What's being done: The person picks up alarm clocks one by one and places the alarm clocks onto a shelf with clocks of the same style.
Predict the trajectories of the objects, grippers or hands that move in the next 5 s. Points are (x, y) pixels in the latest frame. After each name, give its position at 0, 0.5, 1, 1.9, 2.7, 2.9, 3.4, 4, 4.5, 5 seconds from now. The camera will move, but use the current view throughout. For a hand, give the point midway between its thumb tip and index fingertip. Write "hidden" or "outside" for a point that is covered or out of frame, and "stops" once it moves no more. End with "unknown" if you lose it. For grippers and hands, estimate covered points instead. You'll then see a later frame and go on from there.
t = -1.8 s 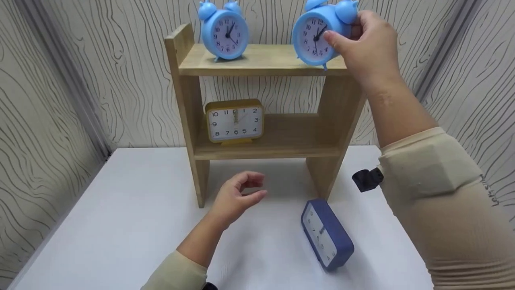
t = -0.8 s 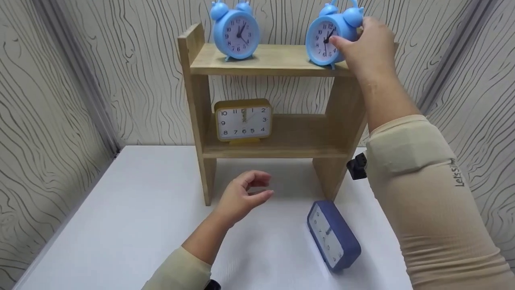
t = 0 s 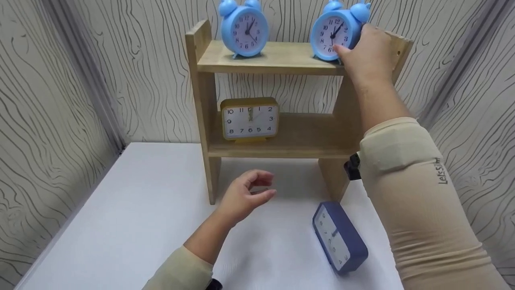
left hand: (281, 193) (281, 191) (282, 191) (280, 195) (277, 195) (277, 196) (277, 199) (279, 201) (281, 202) (282, 204)
right hand: (353, 45) (355, 45) (356, 48) (365, 77) (350, 156) (348, 168) (344, 191) (340, 217) (340, 224) (341, 221)

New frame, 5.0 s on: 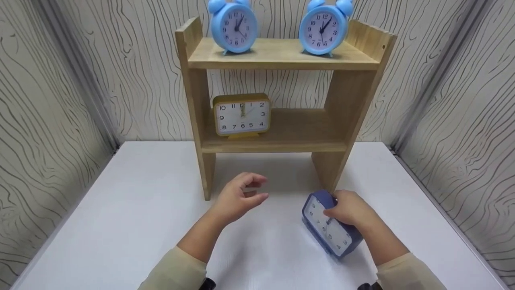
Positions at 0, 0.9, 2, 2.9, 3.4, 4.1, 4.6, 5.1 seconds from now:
dark blue rectangular alarm clock: (331, 225) (309, 221) (298, 214) (299, 205) (306, 171) (313, 127) (309, 125) (306, 120)
left hand: (274, 197) (291, 213) (280, 213) (276, 202) (265, 191) (265, 196) (265, 198) (267, 201)
right hand: (333, 212) (305, 214) (320, 215) (330, 206) (339, 179) (342, 137) (336, 132) (335, 126)

